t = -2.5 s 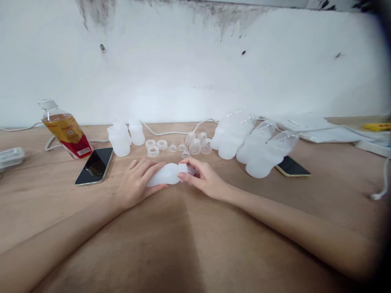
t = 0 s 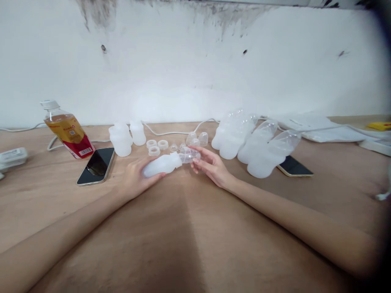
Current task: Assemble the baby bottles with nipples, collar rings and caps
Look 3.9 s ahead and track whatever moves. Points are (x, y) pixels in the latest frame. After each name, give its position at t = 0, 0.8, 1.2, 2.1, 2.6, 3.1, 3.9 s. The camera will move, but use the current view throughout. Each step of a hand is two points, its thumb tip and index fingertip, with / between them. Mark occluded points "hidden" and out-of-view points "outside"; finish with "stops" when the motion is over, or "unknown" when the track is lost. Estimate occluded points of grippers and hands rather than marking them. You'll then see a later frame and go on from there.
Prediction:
frosted baby bottle with collar and nipple: (163, 165) (167, 169) (168, 170) (241, 152) (244, 153) stops
clear plastic bottle cap: (194, 155) (190, 161) (190, 162) (254, 126) (259, 129) (266, 130) (266, 130)
left hand: (164, 173)/(160, 159) (167, 178)/(164, 163) (167, 180)/(165, 165) (167, 179)/(165, 159) (166, 179)/(166, 160) (169, 192)/(176, 173) (167, 189)/(172, 171)
right hand: (194, 160)/(188, 148) (188, 170)/(183, 155) (186, 172)/(181, 155) (244, 137)/(256, 136) (250, 139)/(256, 130) (182, 189)/(174, 167) (179, 189)/(172, 172)

